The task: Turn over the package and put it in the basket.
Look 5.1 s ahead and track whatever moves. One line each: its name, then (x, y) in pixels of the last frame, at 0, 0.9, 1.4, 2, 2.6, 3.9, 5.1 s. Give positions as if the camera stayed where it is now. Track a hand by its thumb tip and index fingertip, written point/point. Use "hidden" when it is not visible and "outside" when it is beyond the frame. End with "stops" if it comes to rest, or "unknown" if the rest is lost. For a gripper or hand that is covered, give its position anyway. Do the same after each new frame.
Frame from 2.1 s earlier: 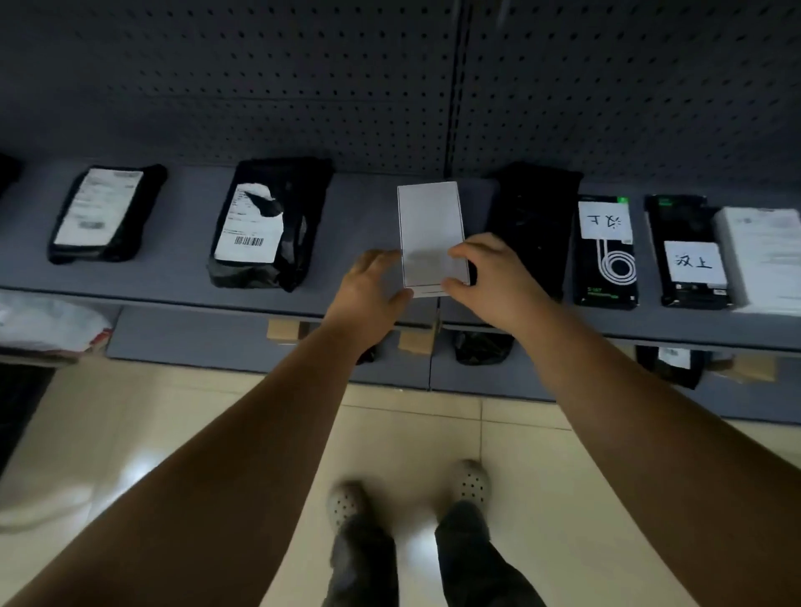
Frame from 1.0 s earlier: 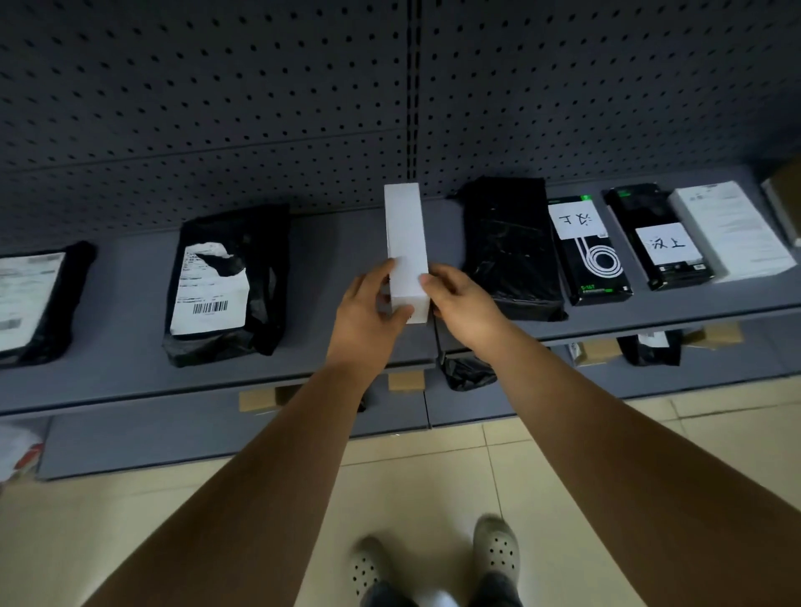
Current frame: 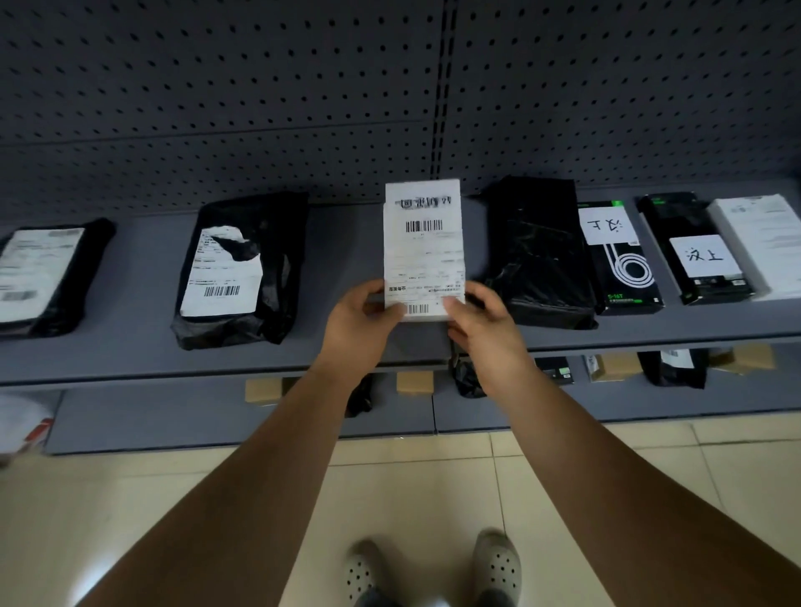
thick white box: (423, 248) (428, 252) (403, 227) (416, 228) (468, 258) hidden hidden
left hand: (398, 302)/(392, 281) (375, 266)/(357, 264) (371, 263)/(370, 255) (370, 264)/(368, 245) (390, 380)/(375, 300) unknown
right hand: (446, 304)/(450, 287) (482, 240)/(511, 205) (442, 289)/(444, 258) (451, 305)/(439, 291) (495, 372)/(480, 345) unknown

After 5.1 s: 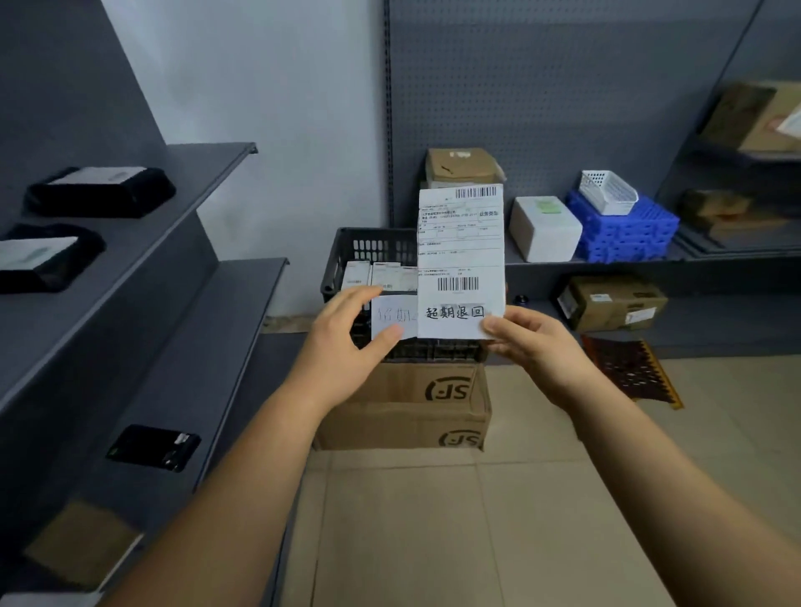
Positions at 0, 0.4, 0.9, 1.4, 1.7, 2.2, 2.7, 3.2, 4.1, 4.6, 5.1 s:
thick white box: (461, 262) (440, 216) (410, 211) (392, 257) (384, 274) (383, 274) (379, 255) (379, 255) hidden hidden hidden
left hand: (396, 326)/(384, 286) (397, 241)/(385, 223) (378, 227)/(371, 215) (371, 255)/(365, 250) (366, 267)/(360, 263) (366, 268)/(359, 263) (355, 219)/(347, 212) (270, 272)/(237, 271) unknown
right hand: (479, 323)/(473, 317) (453, 247)/(451, 255) (422, 229)/(418, 234) (403, 267)/(402, 267) (394, 281)/(393, 284) (388, 277)/(396, 288) (383, 219)/(383, 213) (295, 245)/(276, 238) unknown

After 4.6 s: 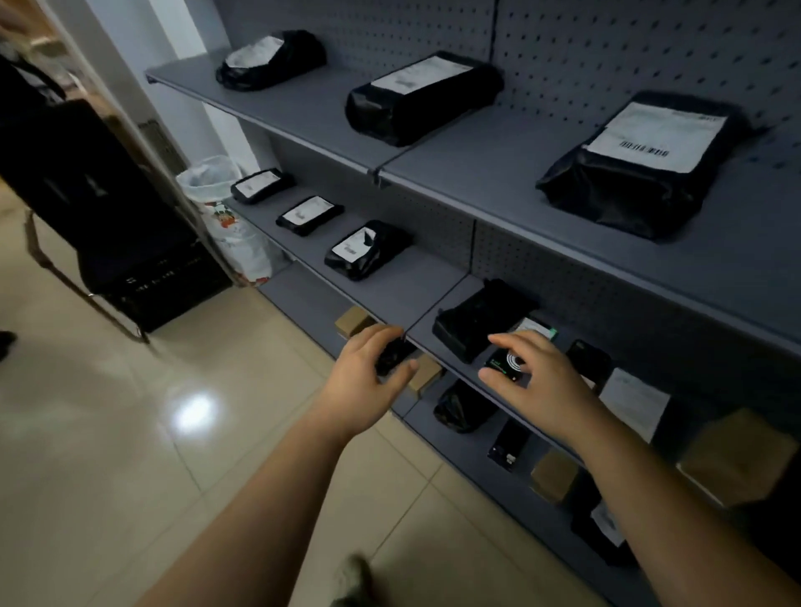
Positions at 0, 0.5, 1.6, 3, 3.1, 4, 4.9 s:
black plastic mailer bag: (482, 318) (482, 318) (471, 304) (477, 296) (475, 296) (465, 302) (465, 302)
left hand: (415, 358)/(403, 325) (423, 317)/(428, 301) (441, 325)/(453, 301) (429, 325)/(435, 309) (426, 324)/(432, 308) (470, 344)/(482, 330) (494, 370)/(501, 354)
right hand: (484, 369)/(488, 337) (464, 339)/(484, 331) (470, 326)/(472, 330) (456, 337)/(476, 326) (453, 336)/(473, 325) (507, 367)/(521, 361) (514, 350)/(522, 354)

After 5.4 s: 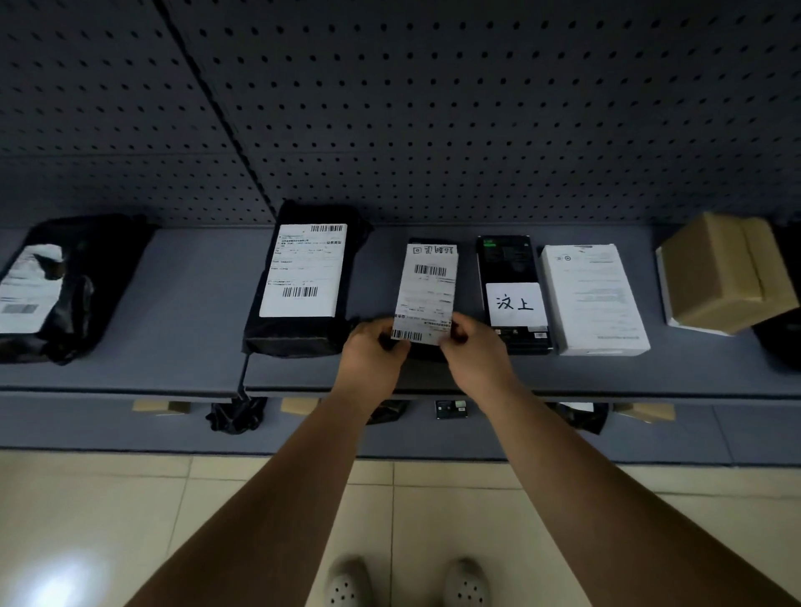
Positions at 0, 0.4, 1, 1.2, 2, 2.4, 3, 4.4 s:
black box with white cable picture: (427, 293) (431, 263) (433, 285) (416, 246) (404, 262) (466, 289) hidden hidden
left hand: (405, 341)/(410, 321) (406, 329)/(401, 303) (378, 274)/(386, 269) (376, 293)/(377, 283) (368, 309)/(371, 292) (372, 391)/(374, 329) unknown
right hand: (443, 334)/(435, 313) (444, 327)/(458, 295) (500, 273)/(526, 231) (436, 315)/(439, 297) (419, 339)/(414, 328) (467, 389)/(461, 375) unknown

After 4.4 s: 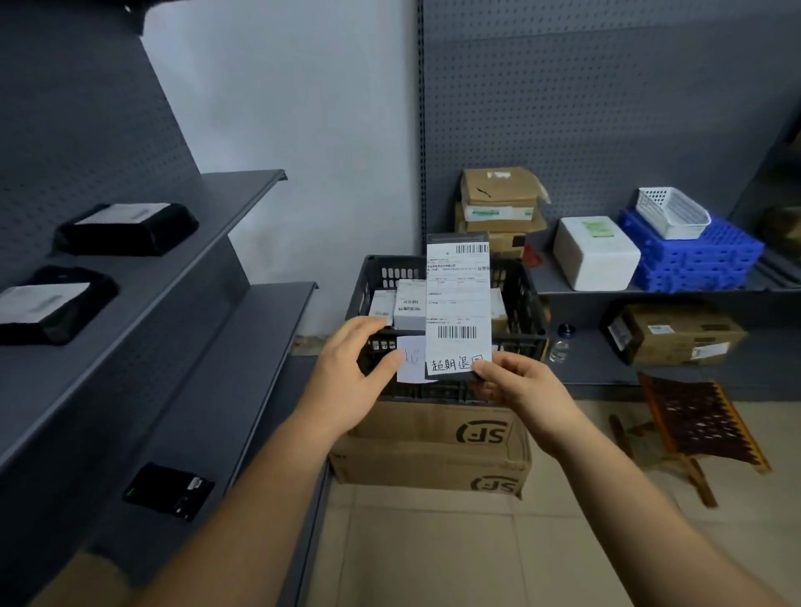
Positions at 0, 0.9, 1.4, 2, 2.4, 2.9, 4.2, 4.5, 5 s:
black box with white cable picture: (458, 307) (433, 244) (389, 285) (380, 300) (378, 283) (378, 283) hidden hidden hidden
left hand: (398, 350)/(388, 318) (400, 259)/(396, 248) (365, 276)/(359, 271) (358, 285)/(354, 280) (358, 278)/(354, 269) (293, 310)/(271, 300) unknown
right hand: (475, 363)/(468, 370) (441, 267)/(440, 272) (397, 298)/(401, 296) (385, 308)/(395, 313) (389, 276)/(395, 274) (325, 285)/(314, 274) unknown

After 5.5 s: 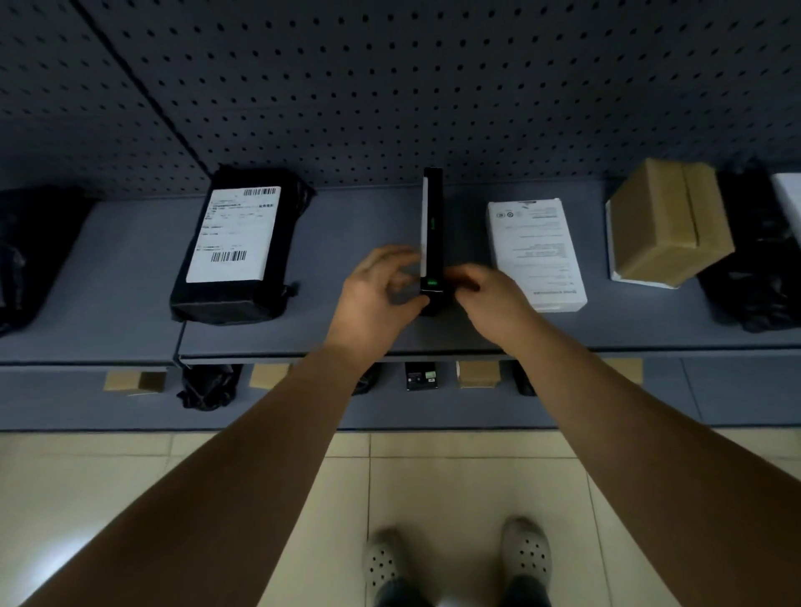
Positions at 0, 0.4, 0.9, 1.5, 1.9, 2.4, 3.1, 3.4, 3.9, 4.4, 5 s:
black and green box: (432, 234) (418, 239) (421, 239) (421, 218) (414, 239) (422, 242) stops
flat white box with printed text: (536, 254) (536, 254) (536, 254) (536, 254) (536, 254) (536, 254) (546, 243) (535, 238) (539, 252) (555, 265) (543, 219)
left hand: (424, 301)/(422, 258) (416, 305)/(410, 271) (407, 299)/(405, 257) (405, 305)/(391, 249) (396, 297)/(389, 259) (481, 294)/(469, 250) (546, 304)/(528, 240) (536, 306)/(526, 267) (523, 297)/(510, 257) (528, 237)/(529, 191) (494, 268)/(486, 270)
right hand: (459, 290)/(439, 271) (445, 275)/(441, 248) (439, 289)/(447, 271) (446, 288)/(456, 255) (435, 283)/(432, 259) (550, 275)/(554, 252) (572, 267)/(552, 277) (560, 264)/(553, 239) (572, 292)/(570, 269) (622, 260)/(603, 228) (582, 247)/(575, 215)

